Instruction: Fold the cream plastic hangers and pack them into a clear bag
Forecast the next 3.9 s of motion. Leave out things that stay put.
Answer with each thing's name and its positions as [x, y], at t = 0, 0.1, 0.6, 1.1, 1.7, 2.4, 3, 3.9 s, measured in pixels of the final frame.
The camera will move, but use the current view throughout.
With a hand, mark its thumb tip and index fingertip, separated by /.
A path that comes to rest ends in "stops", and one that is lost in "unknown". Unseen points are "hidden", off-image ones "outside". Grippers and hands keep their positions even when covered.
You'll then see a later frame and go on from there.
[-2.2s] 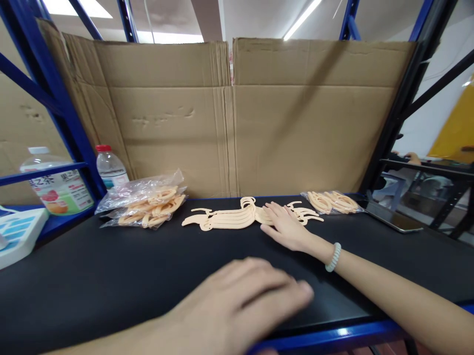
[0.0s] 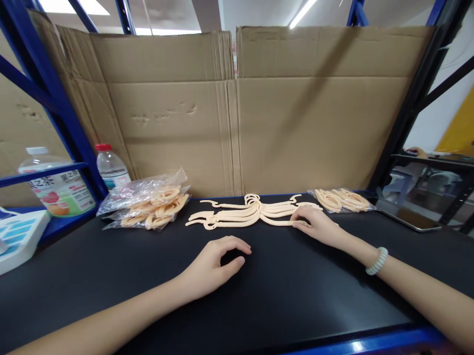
cream plastic folding hanger: [259, 216] [258, 215] [267, 192] [257, 209] [257, 211] [257, 210] [265, 257] [258, 251]
left hand: [243, 258]/[252, 255] [242, 254]/[250, 250] [228, 233]/[227, 223] [228, 231]/[215, 208] [226, 228]/[228, 223] [227, 229]/[227, 223] [249, 237]/[247, 234] [251, 239]/[253, 228]
right hand: [293, 222]/[293, 225] [293, 222]/[293, 224] [296, 213]/[294, 211] [294, 220]/[291, 219] [303, 210]/[297, 209] [296, 215]/[290, 201] [282, 226]/[288, 220] [276, 266]/[257, 243]

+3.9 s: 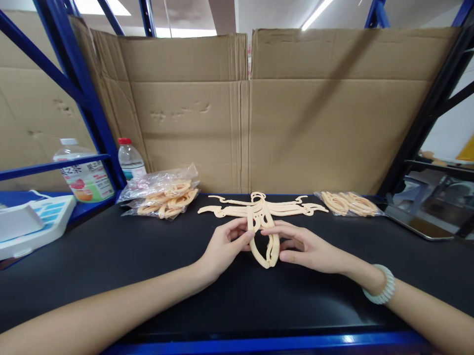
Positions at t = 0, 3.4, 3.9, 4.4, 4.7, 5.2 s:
right hand: [281, 257]/[263, 235] [286, 236]/[276, 224] [288, 233]/[277, 223] [296, 215]/[289, 212] [304, 212]/[299, 209] [295, 216]/[294, 218]

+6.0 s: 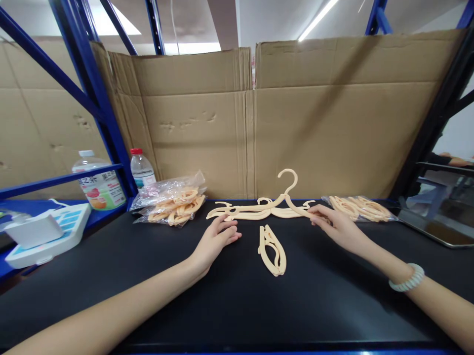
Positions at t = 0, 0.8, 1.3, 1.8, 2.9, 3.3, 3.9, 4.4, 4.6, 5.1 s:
cream plastic folding hanger: [272, 251] [272, 251] [272, 251] [272, 251] hidden hidden hidden [273, 249] [266, 243] [263, 242]
cream plastic folding hanger: [286, 194] [271, 210] [271, 209] [272, 208] [272, 257] [271, 252] [269, 257] [296, 235] [290, 241] [286, 242]
left hand: [236, 226]/[231, 215] [242, 227]/[241, 229] [240, 222]/[238, 227] [241, 222]/[239, 224] [261, 237]/[259, 236] [262, 243]/[258, 232] [263, 243]/[257, 238] [278, 303]/[289, 265] [272, 304]/[282, 267] [267, 288]/[277, 265]
right hand: [311, 216]/[307, 217] [307, 227]/[298, 225] [314, 216]/[311, 217] [308, 221]/[303, 210] [291, 255]/[286, 254] [290, 267]/[269, 250] [290, 274]/[269, 255] [298, 232]/[288, 229] [293, 240]/[285, 236] [294, 259]/[278, 236]

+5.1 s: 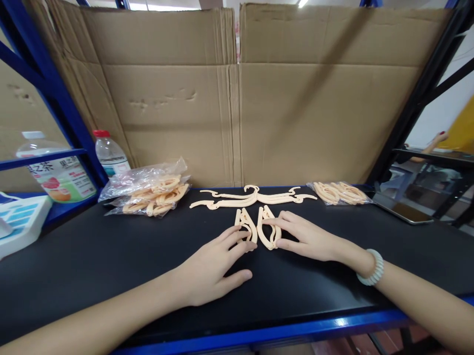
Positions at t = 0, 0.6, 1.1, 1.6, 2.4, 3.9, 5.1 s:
left hand: [248, 274]/[259, 251] [248, 274]/[259, 247] [246, 272]/[259, 245] [244, 270]/[258, 243] [221, 227]/[230, 222] [222, 223]/[224, 220] [222, 214]/[224, 213]
right hand: [276, 244]/[262, 223] [276, 276]/[259, 228] [274, 276]/[257, 226] [272, 274]/[257, 225] [294, 202]/[287, 201] [290, 202]/[290, 204] [289, 206]/[281, 205]

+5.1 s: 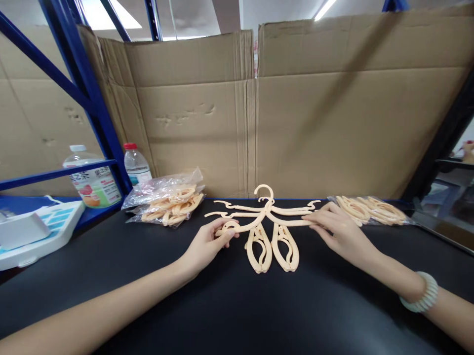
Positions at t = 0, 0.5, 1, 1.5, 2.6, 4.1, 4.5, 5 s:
cream plastic folding hanger: [266, 213] [268, 213] [268, 211] [270, 218] [270, 261] [273, 252] [275, 252] [284, 249]
left hand: [238, 229]/[239, 227] [239, 230]/[241, 230] [239, 230]/[240, 232] [239, 228]/[237, 231] [258, 244]/[259, 244] [262, 274]/[272, 245] [257, 282]/[267, 267] [255, 279]/[274, 242]
right hand: [312, 223]/[302, 222] [324, 217]/[309, 215] [319, 218]/[307, 214] [312, 219]/[307, 210] [295, 274]/[273, 253] [299, 287]/[273, 246] [302, 285]/[274, 249] [307, 269]/[279, 238]

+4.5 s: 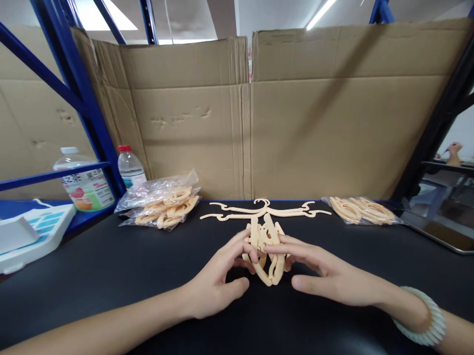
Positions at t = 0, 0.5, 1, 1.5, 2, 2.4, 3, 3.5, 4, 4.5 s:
cream plastic folding hanger: [252, 251] [252, 251] [255, 247] [247, 243] [246, 240] [243, 245] stops
cream plastic folding hanger: [279, 249] [279, 249] [279, 249] [271, 245] [268, 242] stops
cream plastic folding hanger: [267, 253] [275, 251] [305, 241] [297, 245] [292, 243] stops
cream plastic folding hanger: [266, 210] [266, 210] [266, 210] [266, 210] [266, 210] [266, 210] [267, 212] [272, 213] [282, 193] [267, 211]
left hand: [250, 283]/[260, 268] [248, 280]/[267, 243] [248, 285]/[271, 257] [257, 303]/[274, 266] [256, 293]/[272, 261] [242, 253]/[250, 238] [242, 248]/[248, 239] [239, 244]/[244, 233] [234, 238]/[236, 229] [234, 236]/[226, 210]
right hand: [293, 285]/[267, 250] [298, 270]/[272, 239] [305, 243]/[294, 229] [301, 267]/[287, 232] [295, 256]/[285, 227] [310, 215]/[305, 212] [310, 222]/[302, 212] [304, 223]/[303, 226] [312, 214]/[311, 213] [309, 223]/[302, 224]

